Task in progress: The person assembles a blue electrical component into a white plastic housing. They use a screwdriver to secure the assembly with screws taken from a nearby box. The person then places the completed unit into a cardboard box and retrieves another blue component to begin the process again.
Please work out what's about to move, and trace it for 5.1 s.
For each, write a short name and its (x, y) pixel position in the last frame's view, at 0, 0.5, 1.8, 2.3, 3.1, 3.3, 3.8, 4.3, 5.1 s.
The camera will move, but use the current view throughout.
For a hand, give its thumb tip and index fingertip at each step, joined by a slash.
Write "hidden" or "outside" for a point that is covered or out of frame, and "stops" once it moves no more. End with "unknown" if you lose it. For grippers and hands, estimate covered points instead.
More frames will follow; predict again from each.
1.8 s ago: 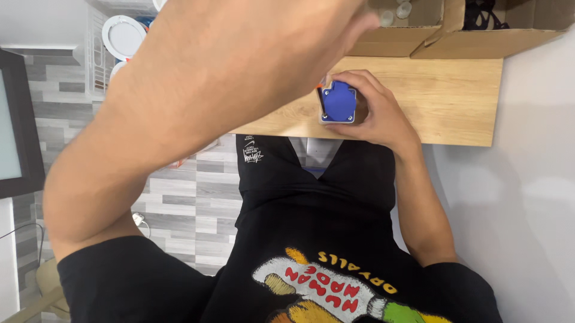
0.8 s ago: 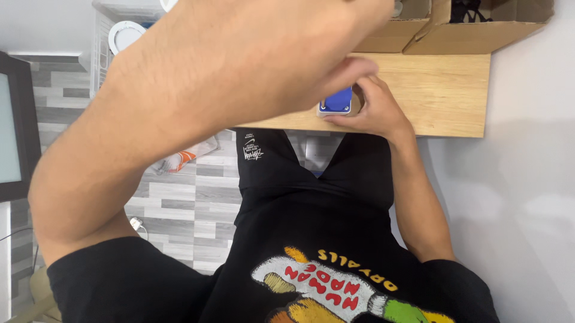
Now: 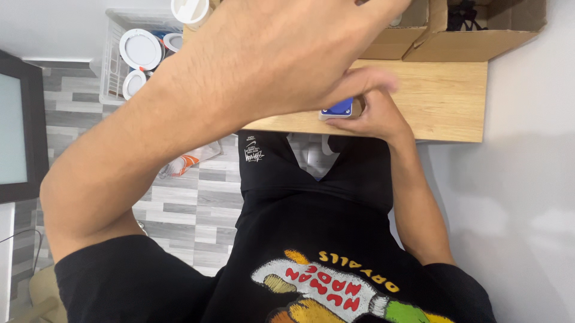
white socket housing with blue cover: (338, 108) (341, 111) hidden hidden hidden hidden (345, 69) (333, 70) (345, 112)
orange-handled screwdriver: hidden hidden hidden hidden hidden hidden (338, 86) (331, 69) (317, 37)
left hand: (388, 79)/(369, 13) (306, 80)/(339, 94) (302, 72)/(355, 94) (354, 73)/(353, 61) (350, 66)/(349, 54) (313, 38)/(320, 64) (292, 66)/(316, 79) (259, 83)/(300, 86) (349, 63)/(335, 58)
right hand: (331, 125)/(339, 96) (329, 122)/(344, 95) (339, 108)/(336, 78) (327, 97)/(328, 73) (374, 79)/(347, 74) (355, 70)/(319, 54) (342, 105)/(305, 59) (324, 53)/(327, 36) (332, 118)/(338, 94)

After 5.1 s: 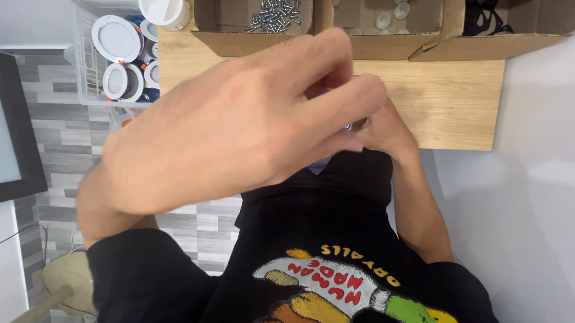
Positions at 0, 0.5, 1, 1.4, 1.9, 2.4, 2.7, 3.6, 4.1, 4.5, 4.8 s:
white socket housing with blue cover: (348, 125) (335, 122) (332, 118) hidden hidden hidden hidden (353, 100) stops
orange-handled screwdriver: (317, 91) (343, 97) (348, 125) (335, 127) (349, 116) (343, 133) (344, 125) (262, 94) (269, 92) stops
left hand: (358, 120)/(341, 122) (337, 120)/(369, 84) (334, 157)/(339, 88) (323, 99)/(373, 107) (334, 112)/(386, 117) (327, 130)/(362, 117) (344, 96)/(376, 129) (310, 114)/(307, 98) (312, 116)/(310, 106) (345, 139)/(338, 89) (353, 136)/(345, 79)
right hand: (333, 133)/(340, 103) (324, 134)/(332, 112) (316, 127)/(341, 113) (333, 151)/(334, 140) (350, 112)/(356, 124) (333, 123)/(352, 137) (336, 143)/(345, 136) (335, 122)/(367, 80) (338, 121)/(377, 84) (336, 125)/(379, 93) (337, 125)/(375, 103)

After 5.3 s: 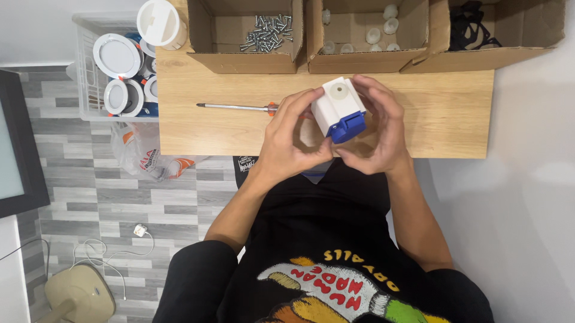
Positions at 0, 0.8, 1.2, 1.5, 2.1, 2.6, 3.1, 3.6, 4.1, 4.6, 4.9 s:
white socket housing with blue cover: (340, 110) (337, 115) (325, 117) (334, 119) (337, 117) (332, 122) (321, 125) (293, 133) (74, 87) hidden hidden
left hand: (333, 142)/(322, 94) (339, 155)/(323, 94) (324, 140)/(321, 90) (326, 149)/(325, 97) (329, 161)/(318, 91) (334, 150)/(327, 106) (331, 160)/(326, 103) (309, 163)/(294, 118) (43, 81)/(57, 72) (161, 80)/(156, 88) (47, 11)/(49, 9)
right hand: (334, 152)/(375, 93) (328, 145)/(350, 107) (325, 147)/(354, 107) (340, 160)/(359, 90) (330, 146)/(346, 122) (338, 150)/(353, 95) (328, 151)/(340, 122) (334, 146)/(354, 116) (330, 141)/(347, 109) (325, 145)/(334, 114) (324, 146)/(332, 115)

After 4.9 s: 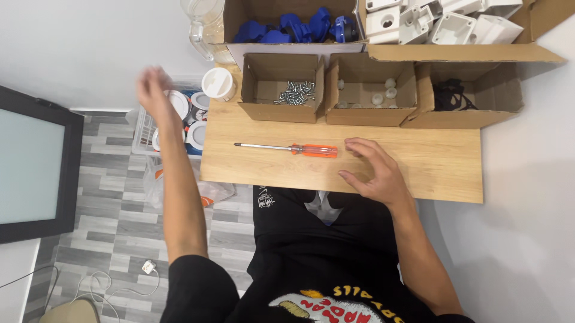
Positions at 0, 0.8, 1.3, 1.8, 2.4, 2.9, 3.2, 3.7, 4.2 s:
blue socket insert with black terminal block: hidden hidden hidden (305, 30) outside (335, 140) (348, 168) (363, 175) (363, 175)
left hand: (154, 71)/(153, 70) (343, 47)/(316, 4) (327, 52)/(315, 33) (315, 42)/(308, 31) (310, 2)/outside (338, 165)/(323, 153) (350, 187)/(341, 184) (365, 194)/(353, 194) (363, 194)/(355, 192)
right hand: (341, 176)/(348, 150) (345, 172)/(351, 150) (344, 172)/(350, 151) (345, 172)/(349, 152) (346, 170)/(350, 150) (348, 167)/(351, 148) (374, 146)/(374, 138) (466, 91)/(465, 96) (461, 108)/(464, 102)

